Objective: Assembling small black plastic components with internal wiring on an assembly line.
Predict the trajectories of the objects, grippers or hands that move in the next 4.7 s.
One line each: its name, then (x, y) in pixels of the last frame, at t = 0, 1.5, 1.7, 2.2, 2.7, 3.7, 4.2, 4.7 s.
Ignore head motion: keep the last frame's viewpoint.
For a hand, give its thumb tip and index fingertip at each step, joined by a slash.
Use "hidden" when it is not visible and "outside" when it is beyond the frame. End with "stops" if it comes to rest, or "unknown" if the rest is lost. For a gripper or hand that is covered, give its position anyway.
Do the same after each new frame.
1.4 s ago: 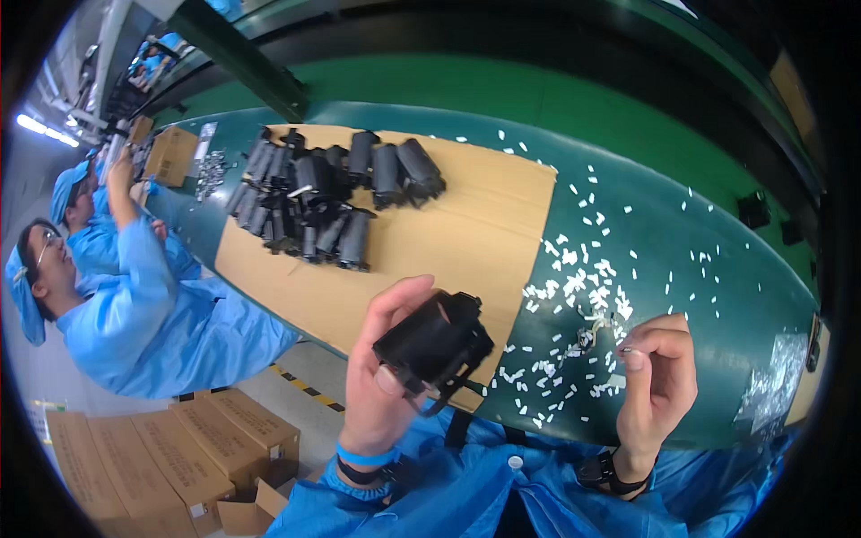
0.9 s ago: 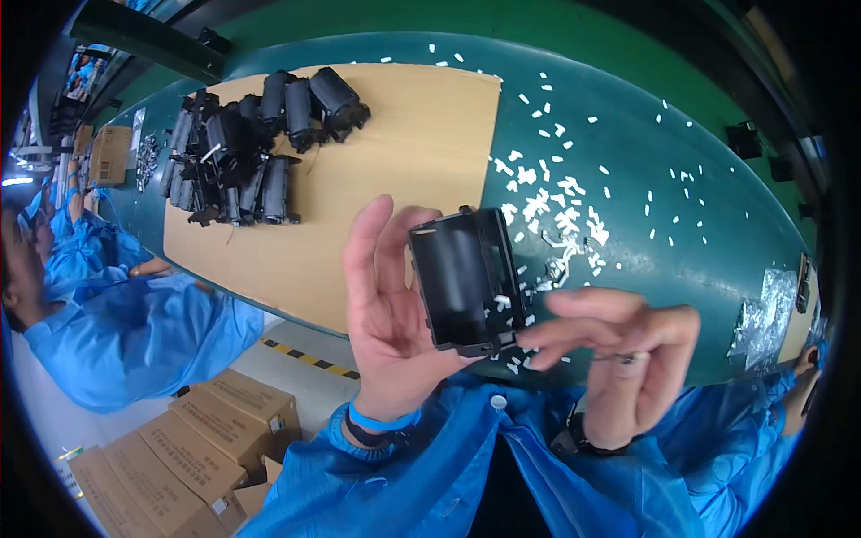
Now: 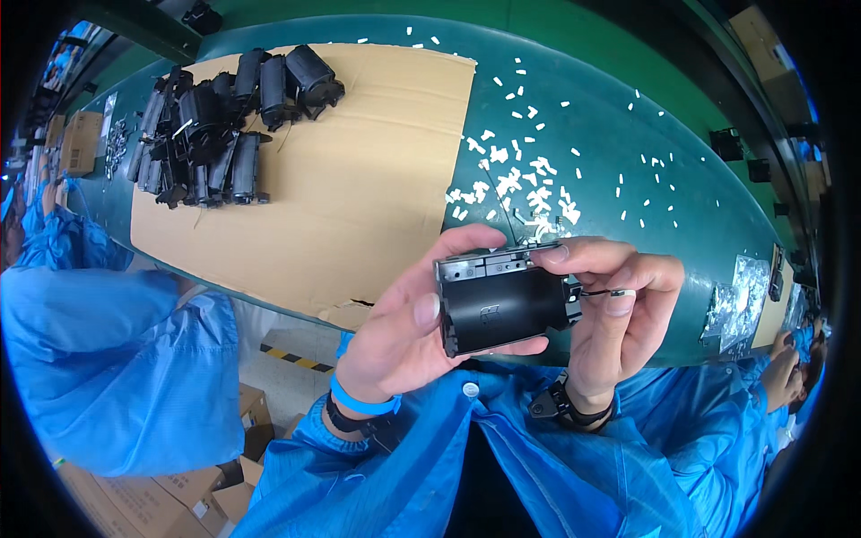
black plastic housing: (503, 299) (470, 285) (471, 281) (482, 264) (524, 255) (477, 310) (496, 318) (486, 332)
thin flex cable: (608, 292) (547, 293) (544, 270) (543, 265) (533, 275) (512, 298) (520, 316) (506, 318)
left hand: (431, 301)/(498, 227) (427, 337)/(414, 191) (426, 319)/(421, 188) (416, 277)/(437, 187) (451, 249)/(526, 234) (481, 318)/(511, 274) (491, 315)/(508, 272) (491, 316)/(494, 290)
right hand: (626, 290)/(623, 277) (540, 305)/(568, 306) (545, 273)/(562, 263) (538, 274)/(543, 257) (584, 268)/(581, 256) (522, 320)/(525, 308) (538, 319)/(535, 296) (541, 317)/(527, 303)

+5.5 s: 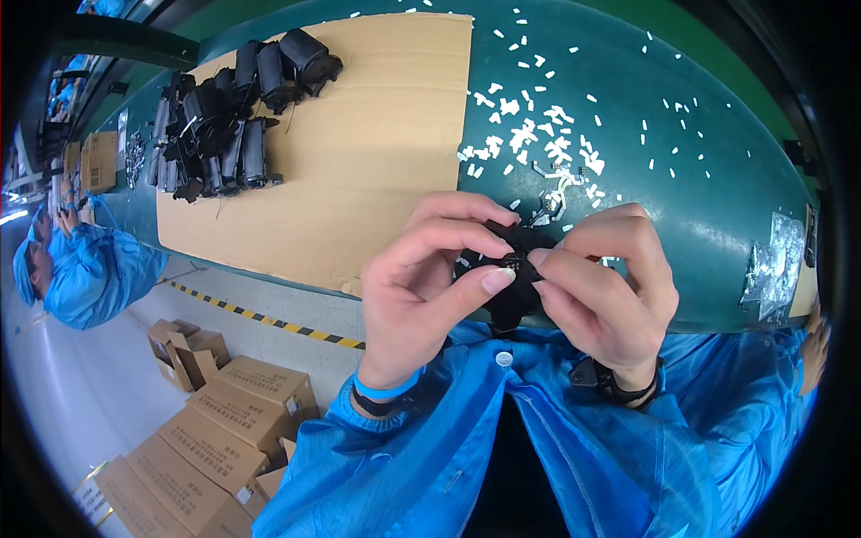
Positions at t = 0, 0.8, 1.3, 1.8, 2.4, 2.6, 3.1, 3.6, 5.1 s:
black plastic housing: (511, 276) (528, 265) (480, 216) (467, 221) (466, 221) (474, 217) (484, 231) (481, 223) (505, 230)
thin flex cable: (519, 264) (520, 267) (532, 249) (501, 238) (500, 240) (508, 237) (511, 240) (526, 225) (501, 223)
left hand: (504, 284)/(499, 247) (510, 285)/(507, 260) (473, 270)/(480, 277) (486, 285)/(502, 291) (492, 277)/(513, 290) (494, 275)/(514, 290) (488, 274)/(499, 277) (502, 279)/(520, 273) (516, 281)/(508, 267)
right hand: (542, 280)/(546, 254) (546, 293)/(542, 271) (560, 276)/(579, 256) (533, 278)/(538, 263) (535, 262)/(540, 246) (540, 263)/(543, 245) (528, 273)/(533, 256) (540, 258)/(544, 248) (548, 286)/(540, 254)

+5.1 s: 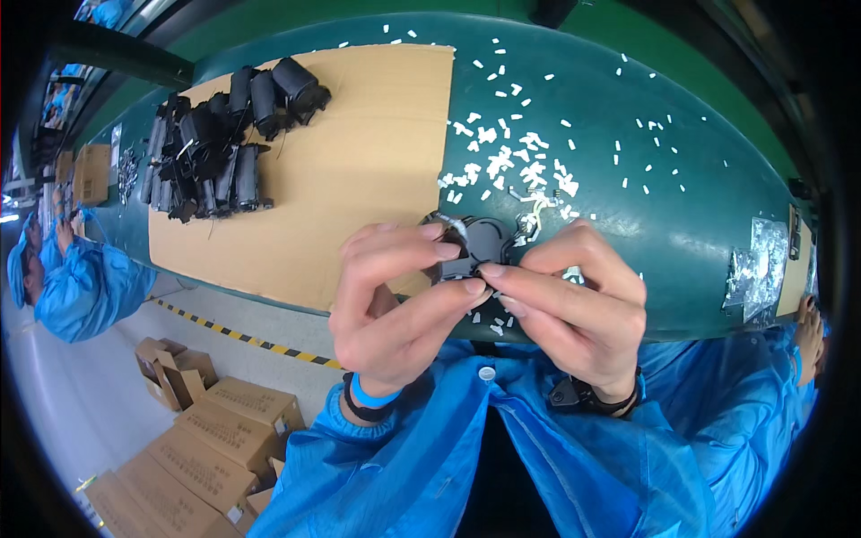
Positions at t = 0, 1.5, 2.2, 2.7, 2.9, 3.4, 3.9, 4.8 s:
black plastic housing: (471, 249) (677, 52) (722, 76) stops
thin flex cable: hidden hidden (520, 207) (543, 152) (528, 126) (509, 163) (496, 150) (557, 120)
left hand: (483, 294)/(472, 281) (389, 299)/(371, 257) (415, 263)/(409, 235) (475, 311)/(510, 249) (499, 185)/(517, 94) (511, 174)/(514, 131) (487, 161)/(489, 145) (519, 163)/(539, 135)
right hand: (512, 298)/(500, 268) (679, 58)/(685, 49) (548, 208)/(554, 194) (560, 165)/(565, 160) (547, 144)/(545, 136) (531, 171)/(531, 158) (535, 157)/(534, 153) (563, 157)/(554, 144)

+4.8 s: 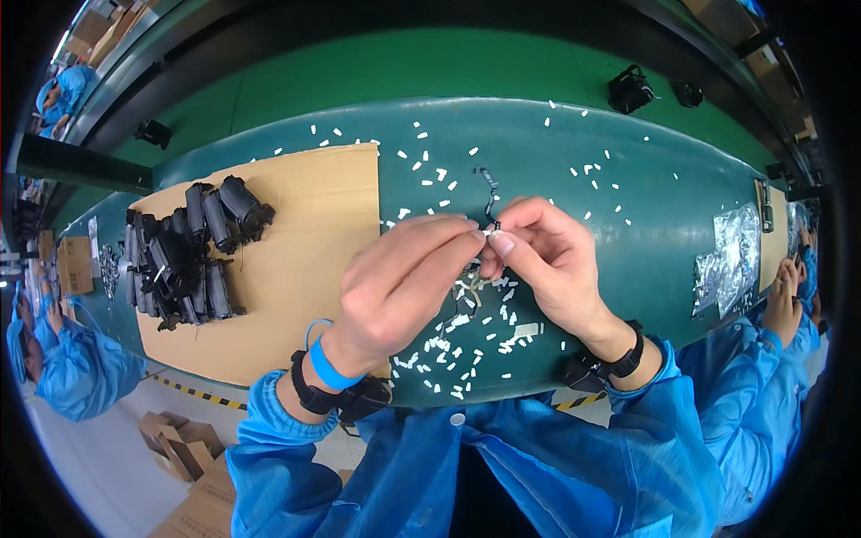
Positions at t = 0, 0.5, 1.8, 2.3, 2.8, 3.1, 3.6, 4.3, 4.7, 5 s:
black plastic housing: (243, 206) (243, 206) (243, 206) (258, 194) (430, 217) (446, 189) (437, 214) (486, 256) (458, 261) (466, 263)
thin flex cable: (490, 208) (494, 236) (493, 224) (502, 240) (470, 255) (559, 241) (518, 234) (596, 228) (589, 292) (565, 274)
left hand: (458, 258)/(471, 235) (472, 250)/(474, 232) (449, 219)/(432, 171) (282, 211)/(246, 148) (425, 261)/(378, 136) (453, 246)/(419, 135) (413, 242)/(398, 170) (466, 271)/(469, 171) (401, 294)/(450, 180) (416, 303)/(446, 185)
right hand: (500, 244)/(491, 231) (493, 257)/(502, 248) (507, 227)/(508, 224) (505, 248)/(506, 236) (518, 263)/(518, 246) (557, 246)/(561, 237) (532, 238)/(531, 232) (599, 229)/(598, 227) (584, 291)/(604, 279) (562, 278)/(579, 270)

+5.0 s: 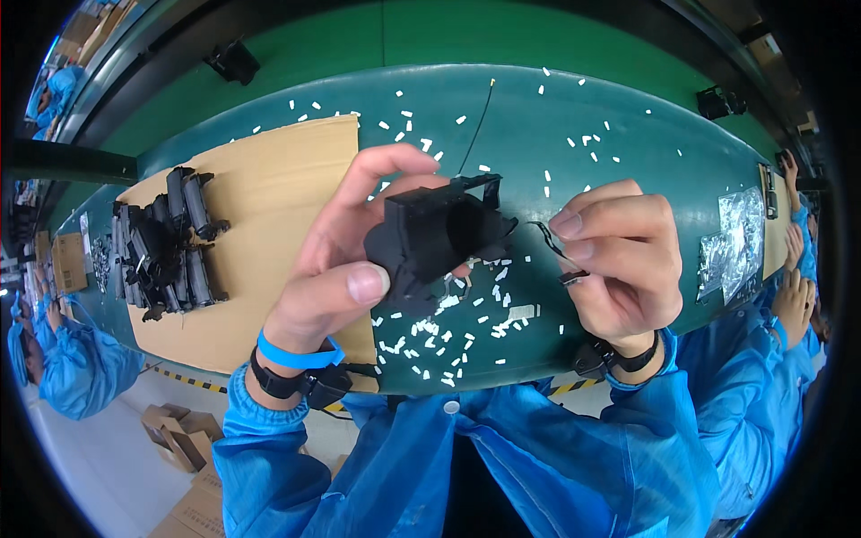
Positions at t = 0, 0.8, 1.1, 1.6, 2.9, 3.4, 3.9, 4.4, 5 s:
black plastic housing: (439, 237) (440, 218) (429, 200) (436, 198) (430, 280) (435, 279) (438, 281) (447, 278) (469, 278)
thin flex cable: (557, 250) (535, 207) (516, 214) (500, 202) (455, 259) (460, 260) (457, 262) (465, 249) (473, 246)
left hand: (377, 282)/(422, 154) (402, 246)/(436, 143) (376, 200)/(432, 131) (369, 190)/(437, 140) (438, 244)/(436, 223) (460, 277)/(457, 229) (461, 291)/(455, 230) (450, 267)/(451, 231) (453, 253)/(461, 226)
right hand: (553, 254)/(572, 245) (535, 213)/(545, 197) (529, 215)/(531, 200) (510, 218)/(503, 194) (483, 269)/(467, 239) (478, 266)/(474, 240) (508, 250)/(474, 247) (508, 249)/(479, 238) (485, 258)/(490, 237)

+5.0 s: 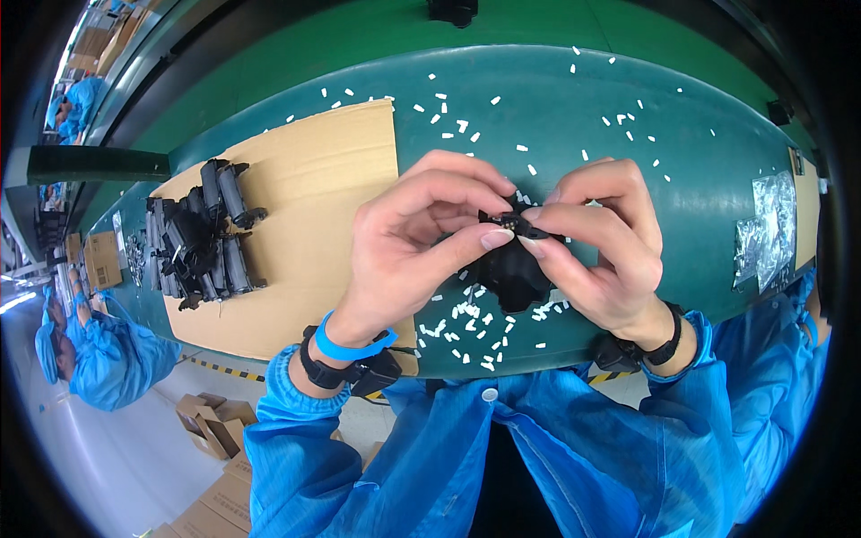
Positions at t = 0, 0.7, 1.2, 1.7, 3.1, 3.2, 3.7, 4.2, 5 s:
black plastic housing: (514, 258) (519, 246) (527, 216) (473, 167) (497, 198) (498, 199) (505, 188) (469, 189) outside
thin flex cable: (517, 226) (518, 232) (561, 218) (508, 208) (511, 179) (510, 180) (502, 165) hidden hidden
left hand: (497, 234)/(505, 205) (497, 236)/(501, 218) (496, 240)/(501, 216) (479, 241)/(501, 236) (497, 238)/(499, 218) (495, 235)/(495, 215) (493, 225)/(494, 205) (426, 223)/(424, 218) (476, 184)/(468, 151)
right hand: (528, 239)/(534, 216) (529, 239)/(530, 227) (540, 230)/(539, 229) (523, 230)/(528, 214) (535, 221)/(535, 205) (535, 225)/(530, 204) (536, 232)/(534, 210) (496, 232)/(498, 164) outside

